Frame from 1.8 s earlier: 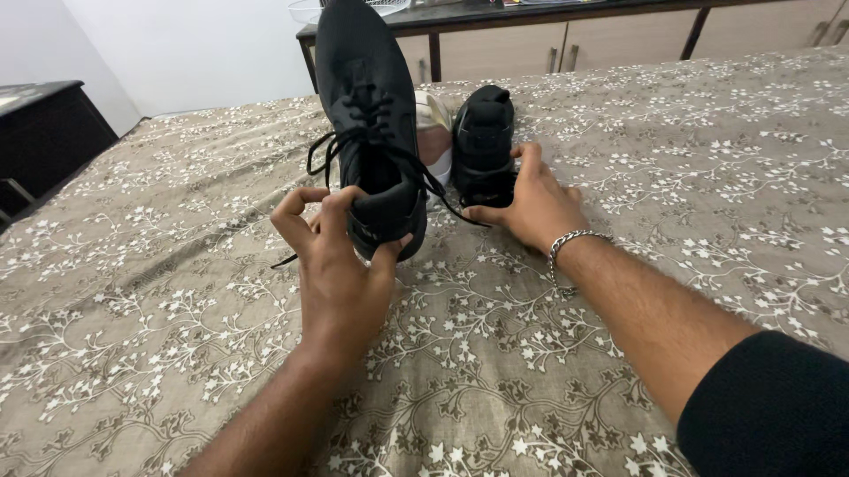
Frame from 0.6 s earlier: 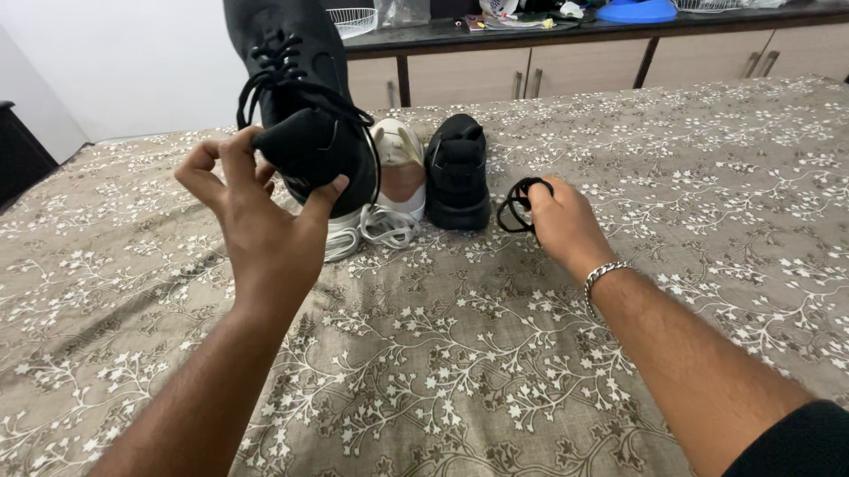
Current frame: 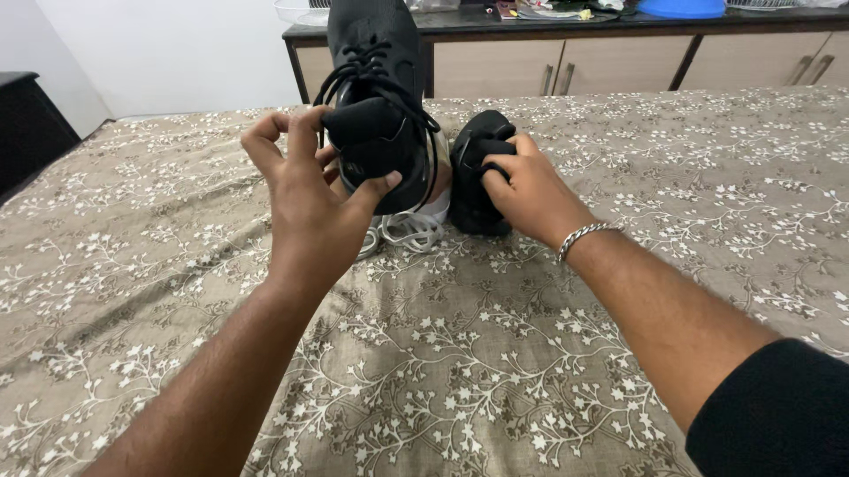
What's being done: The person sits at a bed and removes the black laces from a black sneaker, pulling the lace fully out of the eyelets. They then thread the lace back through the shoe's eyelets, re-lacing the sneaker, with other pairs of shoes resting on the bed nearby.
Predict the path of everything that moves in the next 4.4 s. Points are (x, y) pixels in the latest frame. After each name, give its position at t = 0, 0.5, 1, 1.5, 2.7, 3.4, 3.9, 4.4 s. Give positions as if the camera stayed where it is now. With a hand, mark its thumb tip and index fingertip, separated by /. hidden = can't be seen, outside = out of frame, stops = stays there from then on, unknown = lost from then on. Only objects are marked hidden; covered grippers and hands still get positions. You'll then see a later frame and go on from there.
black sneaker with laces: (378, 99) (494, 87) (512, 154) stops
unlaced black sneaker: (480, 172) (610, 137) (642, 174) (603, 191) (551, 208) (517, 252) (454, 220) (439, 217)
black shoelace: (494, 170) (633, 120) (668, 170) (629, 187) (549, 202) (446, 269) (514, 280) (512, 281)
left hand: (386, 174)/(335, 116) (478, 156)/(430, 87) (498, 198)/(466, 139) (443, 185)/(418, 124) (517, 279)/(491, 159) (435, 313)/(402, 222) (376, 264)/(344, 188) (363, 258)/(329, 189)
right hand: (492, 176)/(486, 171) (635, 120)/(626, 117) (668, 171)/(661, 166) (629, 187)/(622, 181) (560, 201)/(549, 196) (461, 250)/(433, 251) (526, 260)/(513, 284) (519, 261)/(512, 286)

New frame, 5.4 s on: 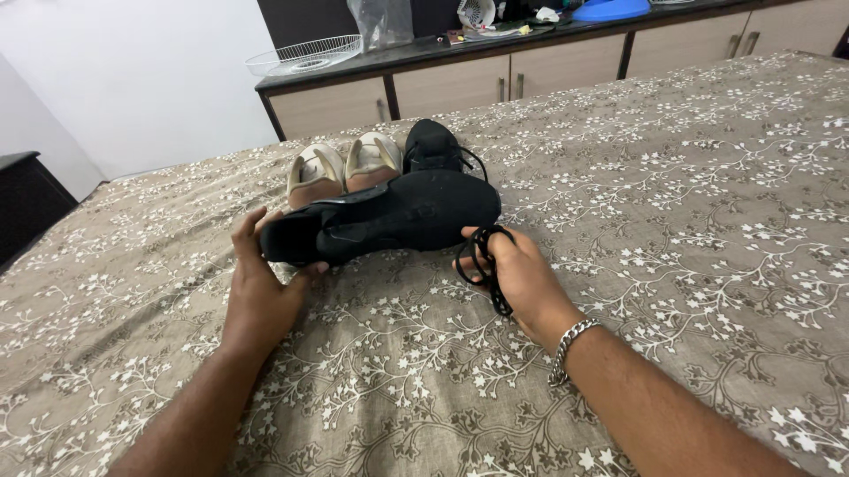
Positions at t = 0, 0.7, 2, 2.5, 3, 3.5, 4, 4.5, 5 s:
black shoelace: (483, 262) (479, 258) (566, 239) (560, 262) (576, 263) (578, 265) (554, 254) (510, 257) (501, 259)
left hand: (321, 264)/(260, 207) (333, 287)/(307, 293) (380, 257)/(392, 260) (400, 266)/(404, 260) (381, 268)/(388, 260) (344, 247)/(408, 254) (284, 252)/(319, 262) (187, 338)/(171, 390) (444, 300)/(422, 250)
right hand: (491, 234)/(464, 236) (488, 229)/(469, 236) (612, 190)/(619, 189) (591, 204)/(642, 175) (420, 281)/(422, 282) (440, 232)/(413, 239) (492, 208)/(449, 237) (468, 218)/(429, 256) (458, 224)/(421, 266)

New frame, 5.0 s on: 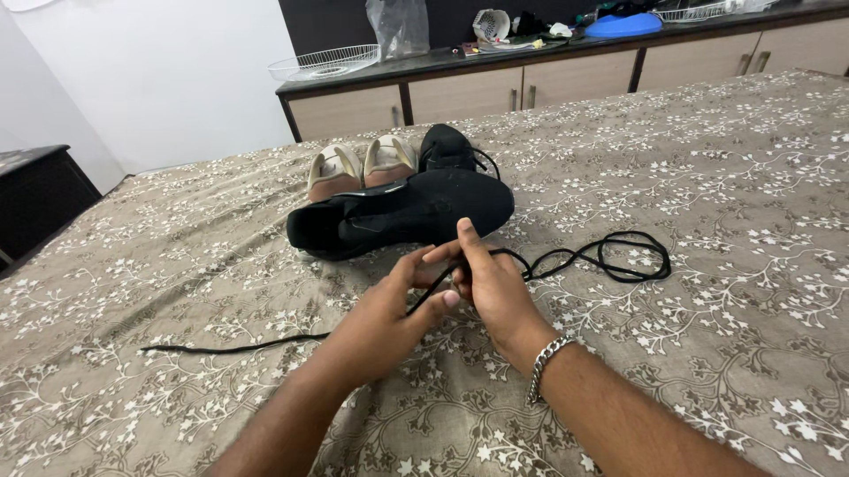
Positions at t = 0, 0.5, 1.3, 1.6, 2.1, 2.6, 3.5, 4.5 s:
black shoelace: (511, 258) (460, 262) (398, 302) (378, 263) (312, 261) (464, 289) (469, 257) (605, 277)
left hand: (455, 295)/(434, 248) (347, 287)/(345, 319) (432, 299)/(417, 254) (348, 256)/(361, 296) (199, 271)/(235, 284) (464, 290)/(463, 301) (429, 270)/(423, 241) (341, 248)/(357, 274)
right hand: (469, 224)/(432, 264) (484, 217)/(446, 254) (449, 233)/(423, 279) (464, 227)/(433, 267) (641, 198)/(618, 209) outside (515, 240)/(511, 269) (664, 217)/(670, 221)

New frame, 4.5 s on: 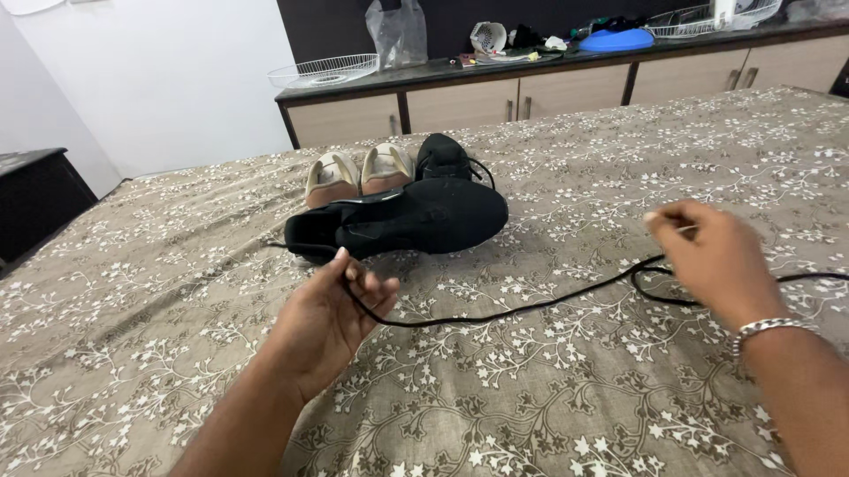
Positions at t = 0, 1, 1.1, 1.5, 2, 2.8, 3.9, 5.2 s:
black shoelace: (597, 285) (633, 275) (635, 273) (636, 272) (627, 274) stops
left hand: (337, 254)/(353, 280) (484, 349)/(479, 341) (482, 348)/(481, 327) (405, 268)/(395, 218) (400, 246)/(393, 218) (386, 252)/(395, 233) (411, 267)/(404, 239) (398, 266)/(403, 244)
right hand: (655, 228)/(661, 231) (524, 216)/(515, 211) (555, 198)/(538, 195) (536, 201)/(526, 196) (438, 228)/(438, 226) (434, 235)/(438, 238) (429, 253)/(442, 255) (423, 258)/(430, 277)

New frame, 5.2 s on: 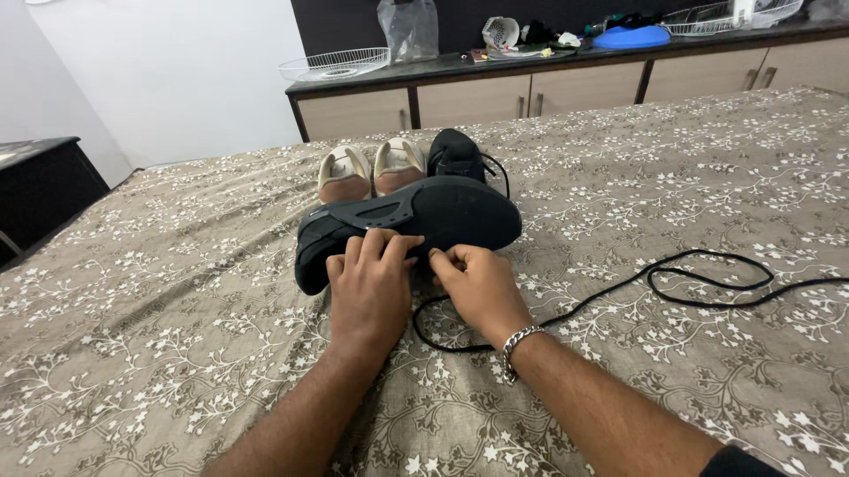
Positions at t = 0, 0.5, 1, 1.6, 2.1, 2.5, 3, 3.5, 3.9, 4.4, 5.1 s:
black shoelace: (639, 274) (640, 273) (640, 273) (640, 272) (638, 273) (587, 294) (602, 236) (549, 258) (563, 262) (591, 283) (544, 299)
right hand: (434, 254)/(440, 273) (442, 250)/(439, 260) (434, 245)/(446, 231) (436, 249)/(442, 251) (520, 206)/(512, 211) (636, 161)/(626, 161) outside/(826, 151) (540, 245)/(549, 232) (470, 328)/(476, 320) (444, 274)/(463, 253) (504, 215)/(516, 213)

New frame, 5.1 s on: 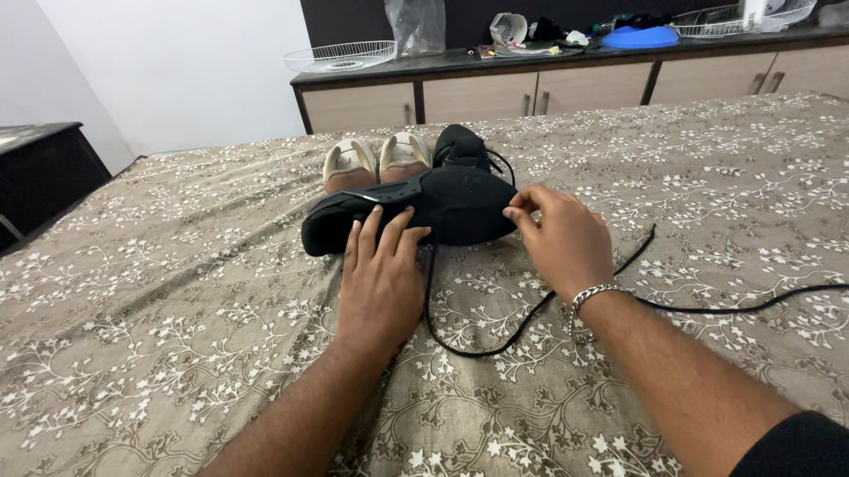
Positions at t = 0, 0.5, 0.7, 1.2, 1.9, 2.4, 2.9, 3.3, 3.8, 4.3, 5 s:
black shoelace: (547, 298) (584, 275) (587, 286) (586, 281) (633, 286) (560, 283) (565, 284) (568, 284) (582, 285) (581, 285) (604, 246)
right hand: (508, 212)/(520, 211) (626, 174)/(633, 174) (657, 152)/(657, 158) (841, 218)/(815, 213) (504, 251)/(526, 233) (547, 223)/(555, 217) (576, 214)/(584, 211) (594, 223)/(604, 210) (725, 232)/(741, 207) (523, 213)/(523, 223) (528, 189)/(520, 207)

